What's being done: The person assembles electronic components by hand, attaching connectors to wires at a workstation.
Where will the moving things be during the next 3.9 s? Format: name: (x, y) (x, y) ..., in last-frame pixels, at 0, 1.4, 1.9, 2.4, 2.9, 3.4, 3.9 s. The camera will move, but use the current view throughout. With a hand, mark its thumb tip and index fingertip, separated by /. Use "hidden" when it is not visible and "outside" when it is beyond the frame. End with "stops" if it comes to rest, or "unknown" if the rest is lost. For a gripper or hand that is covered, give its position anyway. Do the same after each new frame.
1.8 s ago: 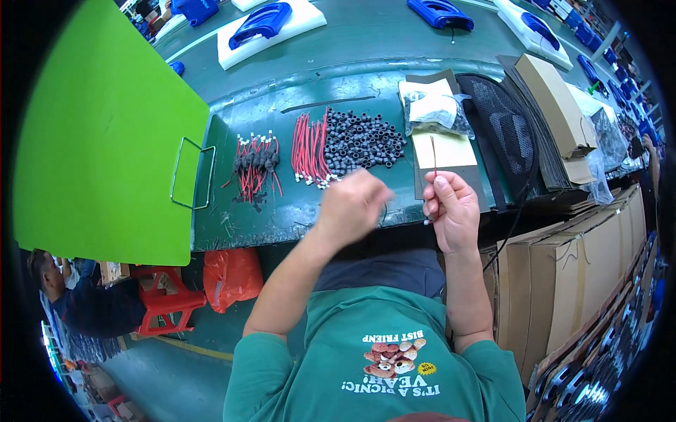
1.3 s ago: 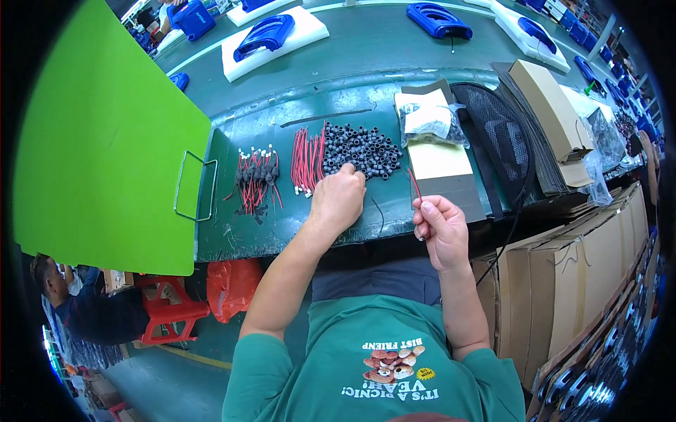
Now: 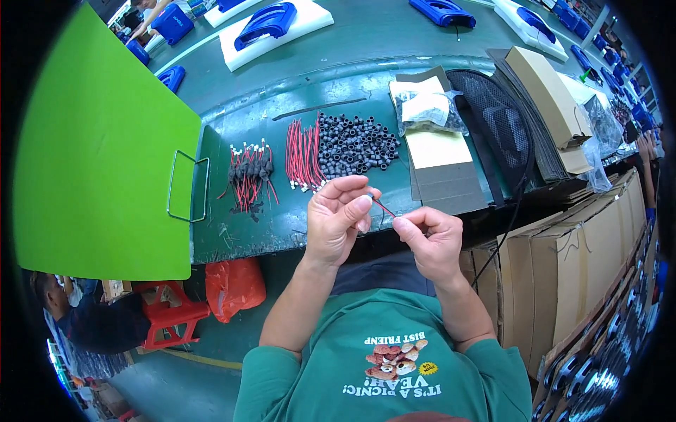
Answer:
red and black wire with white connector: (389, 211) (393, 222) (395, 218) (389, 215) (402, 246) (400, 252) (410, 241)
black ferrite ring: (371, 196) (384, 219) (389, 220) (386, 223) (392, 231) (399, 239) (405, 247)
left hand: (364, 200)/(363, 181) (371, 209)/(374, 212) (380, 211)/(382, 213) (374, 214)/(383, 209) (392, 235)/(397, 233) (399, 256)/(402, 255) (404, 247)/(412, 249)
right hand: (399, 221)/(398, 225) (410, 232)/(411, 230) (402, 228)/(409, 229) (393, 232)/(402, 225) (393, 220)/(391, 218) (399, 205)/(402, 217) (422, 194)/(424, 206)

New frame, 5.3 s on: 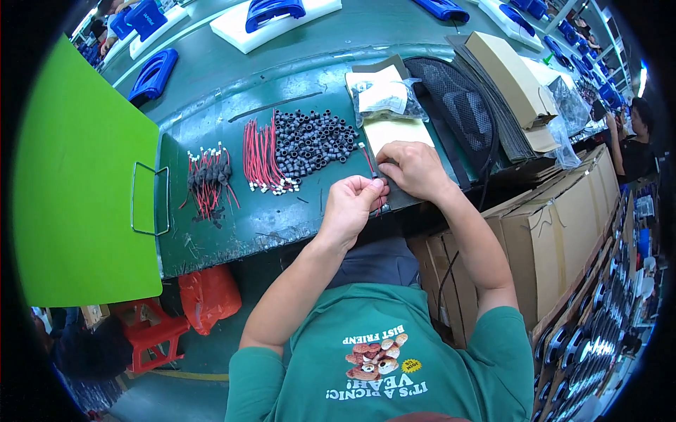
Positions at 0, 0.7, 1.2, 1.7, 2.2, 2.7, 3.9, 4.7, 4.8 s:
red and black wire with white connector: (375, 177) (380, 181) (378, 182) (369, 176) (361, 175) (361, 195) (363, 185) stops
dark gray foam tape strip: hidden (399, 171) (461, 153) (382, 186) (375, 185) (366, 191) (367, 187) (362, 194) (363, 192)
left hand: (380, 180)/(382, 186) (383, 181)/(382, 189) (386, 190)/(386, 193) (379, 194)/(373, 186) (375, 196)/(370, 182) (355, 196)/(361, 185) (362, 188)/(364, 182) (362, 197)/(365, 194) (362, 198)/(367, 196)
right hand: (387, 163)/(386, 159) (393, 162)/(393, 150) (458, 142)/(467, 113) (389, 181)/(410, 150) (370, 186)/(397, 150) (378, 185)/(395, 152) (372, 189)/(378, 177) (373, 189)/(375, 183) (373, 190)/(372, 184)

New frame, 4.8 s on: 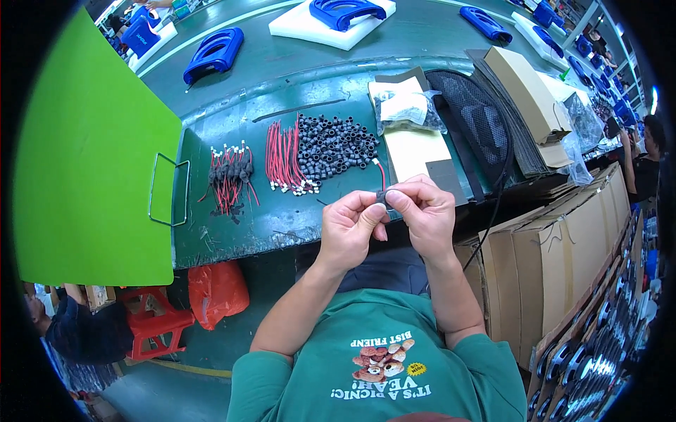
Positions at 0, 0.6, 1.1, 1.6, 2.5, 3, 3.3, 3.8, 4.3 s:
red and black wire with white connector: (382, 194) (387, 210) (387, 212) (273, 189) (222, 185) (220, 180) (216, 185) (294, 231) (308, 220)
dark gray foam tape strip: (382, 197) (387, 209) (387, 213) hidden hidden hidden hidden (295, 232) (307, 221)
left hand: (382, 203)/(386, 201) (381, 204)/(394, 216) (378, 208)/(390, 233) (266, 180)/(274, 184) (221, 190)/(220, 190) (221, 184)/(219, 180) (208, 187)/(213, 182) (278, 218)/(288, 210) (293, 222)/(300, 213)
right hand: (392, 196)/(392, 190) (394, 201)/(387, 200) (391, 208)/(379, 203) (367, 185)/(364, 179) (352, 195)/(353, 191) unknown

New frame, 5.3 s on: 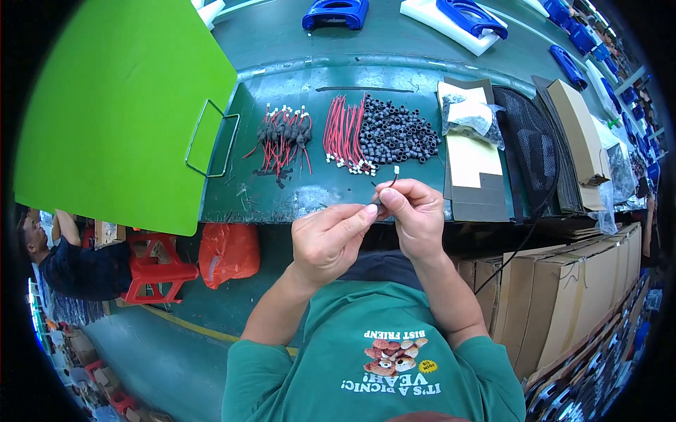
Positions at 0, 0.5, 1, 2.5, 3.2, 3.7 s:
red and black wire with white connector: (378, 202) (377, 206) (380, 231) (371, 211) (267, 141) hidden
dark gray foam tape strip: (377, 204) (377, 207) (380, 231) (370, 212) (267, 139) hidden
left hand: (368, 217)/(374, 207) (370, 230)/(367, 218) (370, 224)/(378, 234) (361, 217)/(362, 203) (275, 145)/(267, 142) (321, 185)/(316, 181)
right hand: (388, 191)/(381, 189) (391, 189)/(386, 188) (385, 218)/(382, 214) (406, 198)/(396, 190) (404, 180)/(403, 180) (371, 171)/(376, 167)

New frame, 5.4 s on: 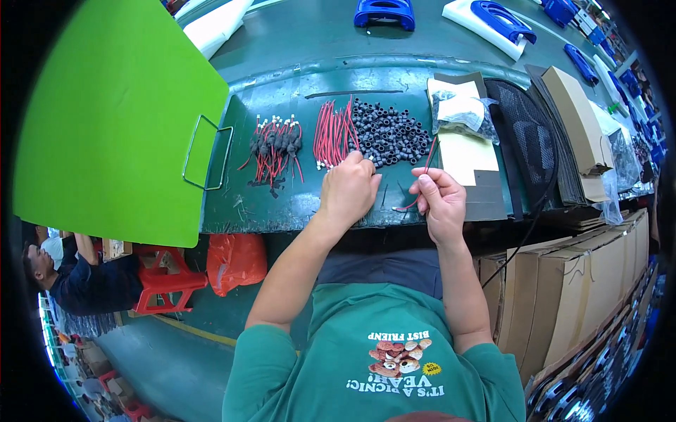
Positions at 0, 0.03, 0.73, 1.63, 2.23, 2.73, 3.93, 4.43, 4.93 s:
red and black wire with white connector: (426, 174) (427, 174) (395, 211) (401, 223) (400, 217) (400, 216) (412, 245) (411, 245) (433, 204)
black ferrite ring: hidden hidden (379, 184) (386, 203) (390, 215) (391, 216) hidden hidden (435, 199)
left hand: (377, 174)/(371, 170) (377, 174)/(372, 170) (365, 180)/(374, 174) (401, 220)/(404, 222) (380, 208)/(385, 209) (379, 208)/(384, 209) (400, 232)/(407, 230) (405, 250)/(406, 252) (428, 208)/(432, 208)
right hand: (423, 176)/(416, 169) (423, 176)/(415, 171) (401, 217)/(400, 219) (418, 201)/(410, 204) (424, 219)/(419, 214) (417, 226)/(426, 226) (410, 218)/(409, 216) (427, 211)/(430, 220) (453, 234)/(460, 234)

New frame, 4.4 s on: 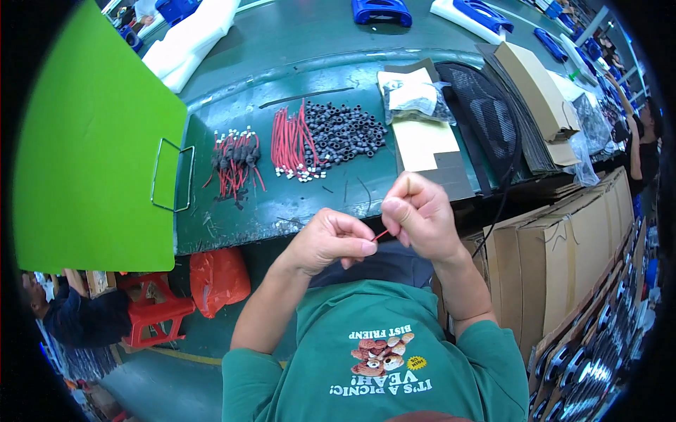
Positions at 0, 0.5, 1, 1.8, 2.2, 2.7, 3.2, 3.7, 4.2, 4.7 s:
red and black wire with white connector: (378, 236) (394, 193) (413, 169) (417, 176) (389, 188) (368, 186) (373, 199) (375, 219) (361, 204) (343, 192)
black ferrite ring: hidden (396, 187) (412, 165) (418, 172) (388, 187) hidden hidden hidden hidden hidden
dark gray foam tape strip: (448, 159) (448, 159) (451, 160) (495, 127) (423, 189) (375, 190) (377, 193) (384, 212) (365, 202) (340, 191)
left hand: (373, 243)/(375, 244) (389, 197)/(394, 197) (416, 173)/(422, 174) (420, 180)/(423, 183) (394, 191)/(394, 184) (379, 194)/(375, 183) (360, 200)/(368, 192) (366, 206)/(369, 201) (357, 201)/(360, 196) (348, 201)/(350, 191)
right hand: (388, 200)/(392, 208) (418, 220)/(425, 219) (445, 151)/(441, 142) (506, 118)/(505, 118) (447, 181)/(448, 168) (381, 182)/(406, 184) (380, 189)/(403, 186) (385, 209)/(404, 202) (377, 200)/(385, 197) (359, 189)/(366, 189)

